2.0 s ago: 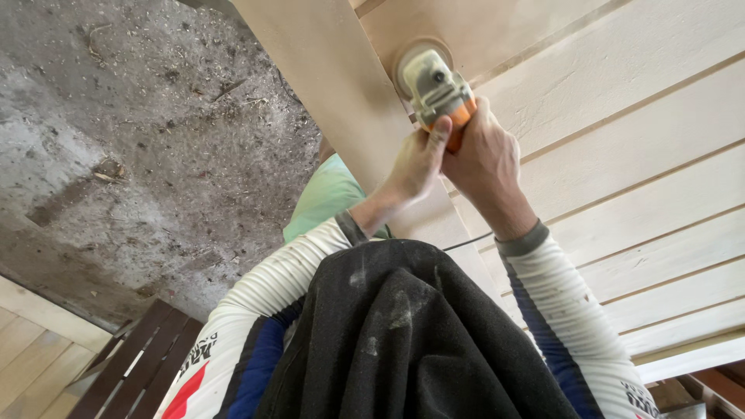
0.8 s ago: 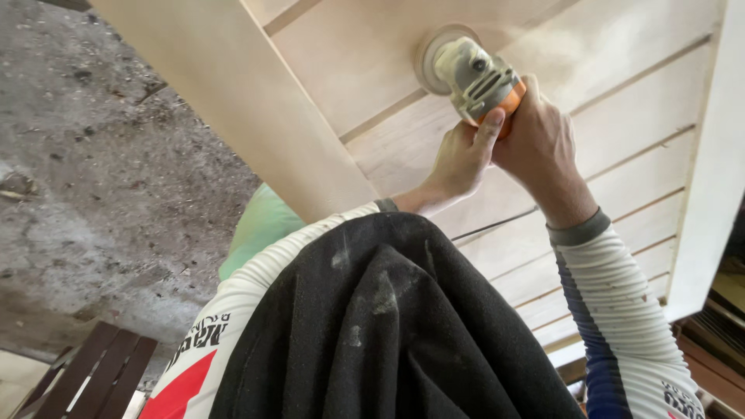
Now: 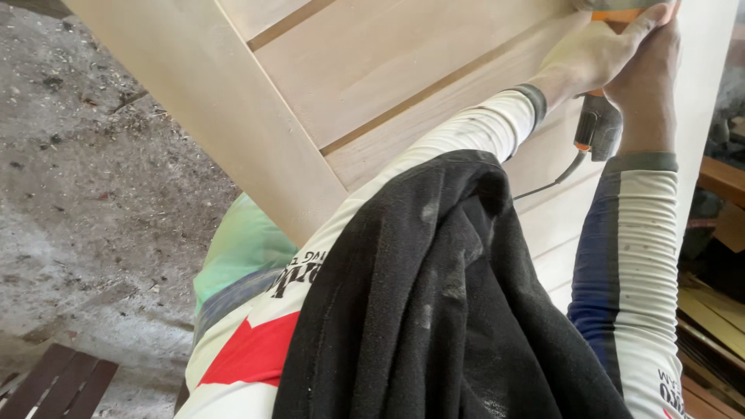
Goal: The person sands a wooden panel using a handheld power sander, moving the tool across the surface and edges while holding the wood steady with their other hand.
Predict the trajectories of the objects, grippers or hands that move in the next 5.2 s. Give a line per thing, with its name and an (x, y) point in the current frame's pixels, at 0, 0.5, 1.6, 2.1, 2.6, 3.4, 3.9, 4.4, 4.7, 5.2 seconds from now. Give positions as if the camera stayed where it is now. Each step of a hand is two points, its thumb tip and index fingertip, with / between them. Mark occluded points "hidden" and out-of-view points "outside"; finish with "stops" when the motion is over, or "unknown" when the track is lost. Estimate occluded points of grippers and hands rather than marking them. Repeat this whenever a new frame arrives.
orange and grey power sander: (617, 16) (452, 109) (495, 92) (617, 33) (649, 6) (451, 132) (577, 67) (653, 23) (483, 85) (404, 156)
left hand: (666, 7)/(628, 64) (456, 127)/(453, 139) (497, 110)/(498, 116) (634, 45)/(610, 53) (681, 3)/(633, 71) (452, 151)/(463, 143) (588, 81)/(576, 94) (685, 25)/(639, 76) (508, 96)/(499, 109) (403, 174)/(417, 157)
right hand: (595, 41)/(632, 11) (434, 137)/(471, 108) (475, 112)/(510, 89) (593, 59)/(630, 30) (630, 14)/(636, 7) (441, 150)/(465, 123) (563, 84)/(593, 60) (668, 23)/(651, 15) (465, 106)/(496, 79) (407, 169)/(430, 148)

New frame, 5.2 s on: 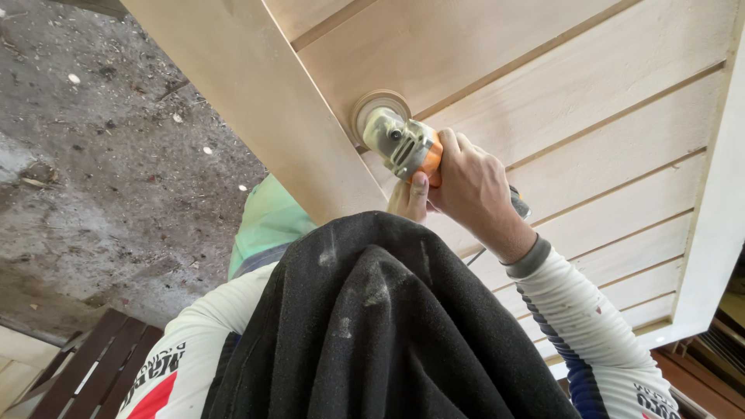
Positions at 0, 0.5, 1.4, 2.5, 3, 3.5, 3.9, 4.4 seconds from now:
orange and grey power sander: (419, 155) (531, 108) (529, 74) (502, 84) (603, 45) (693, 5) (638, 54) (448, 120)
left hand: (418, 173)/(432, 157) (544, 124)/(539, 129) (543, 83)/(535, 111) (505, 96)/(503, 95) (620, 51)/(596, 80) outside/(693, 61) (657, 67)/(614, 80) (452, 130)/(454, 137)
right hand: (422, 167)/(444, 146) (518, 117)/(545, 101) (502, 103)/(543, 76) (484, 96)/(520, 79) (587, 64)/(619, 38) (692, 18)/(704, 10) (669, 53)/(631, 39) (436, 141)/(469, 116)

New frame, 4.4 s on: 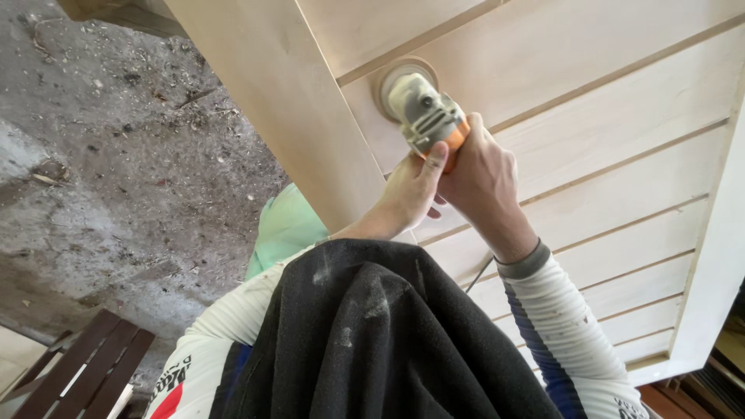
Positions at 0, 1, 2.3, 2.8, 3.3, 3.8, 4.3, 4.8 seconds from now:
orange and grey power sander: (439, 132) (544, 85) (512, 129) (430, 113) (577, 47) (661, 118) (577, 155) (447, 102)
left hand: (441, 143)/(445, 148) (554, 95)/(548, 126) (522, 142)/(518, 145) (430, 140)/(445, 120) (588, 67)/(570, 72) outside/(702, 55) (599, 163)/(561, 198) (445, 108)/(447, 131)
right hand: (426, 151)/(459, 128) (534, 97)/(562, 84) (493, 146)/(524, 124) (428, 120)/(456, 103) (563, 70)/(598, 50) (689, 43)/outside (548, 169)/(577, 149) (428, 128)/(461, 115)

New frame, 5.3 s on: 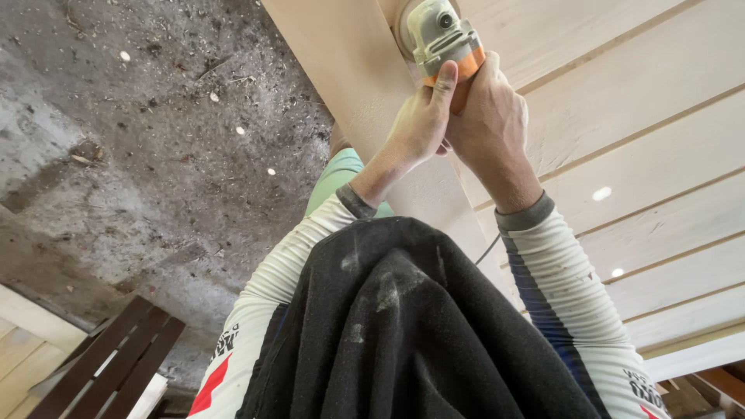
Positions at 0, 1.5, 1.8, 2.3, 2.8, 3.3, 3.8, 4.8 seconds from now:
orange and grey power sander: (452, 57) (561, 108) (647, 86) (713, 141) (507, 127) (495, 144) (598, 96) (535, 113)
left hand: (450, 67)/(453, 90) (567, 119)/(564, 132) (660, 95)/(631, 121) outside/(723, 84) (508, 141)/(501, 137) (494, 165)/(502, 152) (608, 108)/(588, 122) (541, 120)/(530, 138)
right hand: (434, 92)/(474, 81) (542, 120)/(574, 115) (625, 106)/(665, 91) (716, 66)/outside (491, 149)/(526, 126) (486, 162)/(516, 142) (575, 112)/(617, 89) (521, 132)/(559, 111)

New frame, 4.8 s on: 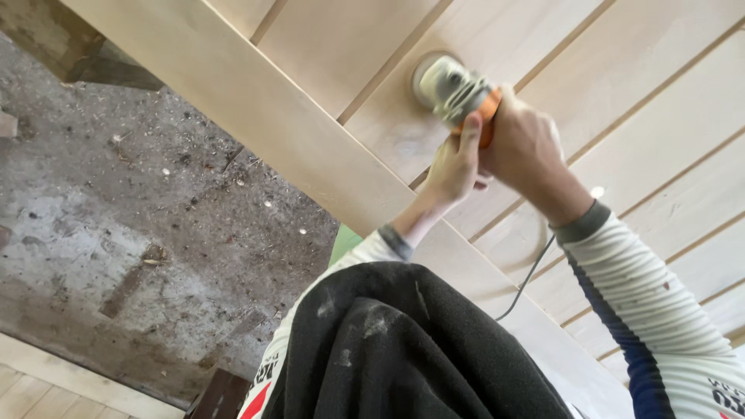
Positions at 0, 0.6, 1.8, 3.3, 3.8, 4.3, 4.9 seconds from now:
orange and grey power sander: (473, 109) (445, 125) (632, 6) outside outside (444, 128) (523, 79)
left hand: (472, 117)/(485, 131) (442, 141)/(462, 122) outside/(628, 60) outside/(618, 44) outside/(650, 35) (444, 142)/(473, 156) (528, 94)/(533, 114)
right hand: (464, 131)/(494, 101) (446, 143)/(471, 116) (609, 38)/(656, 9) (600, 29)/(635, 1) (613, 10)/outside (435, 153)/(462, 121) (504, 97)/(541, 76)

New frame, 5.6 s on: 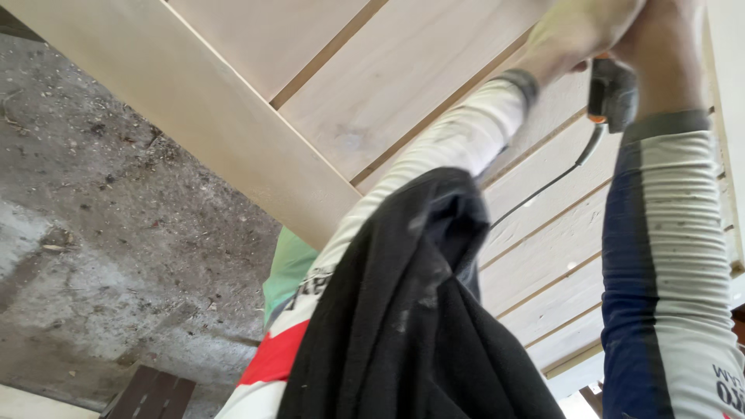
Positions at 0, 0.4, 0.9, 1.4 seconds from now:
orange and grey power sander: (612, 91) (430, 128) (447, 107) (582, 34)
left hand: outside/(614, 31) (429, 138)/(447, 151) (447, 127)/(468, 138) (592, 39)/(573, 71)
right hand: (591, 34)/(621, 17) (422, 147)/(453, 120) (449, 134)/(473, 106) (556, 60)/(600, 31)

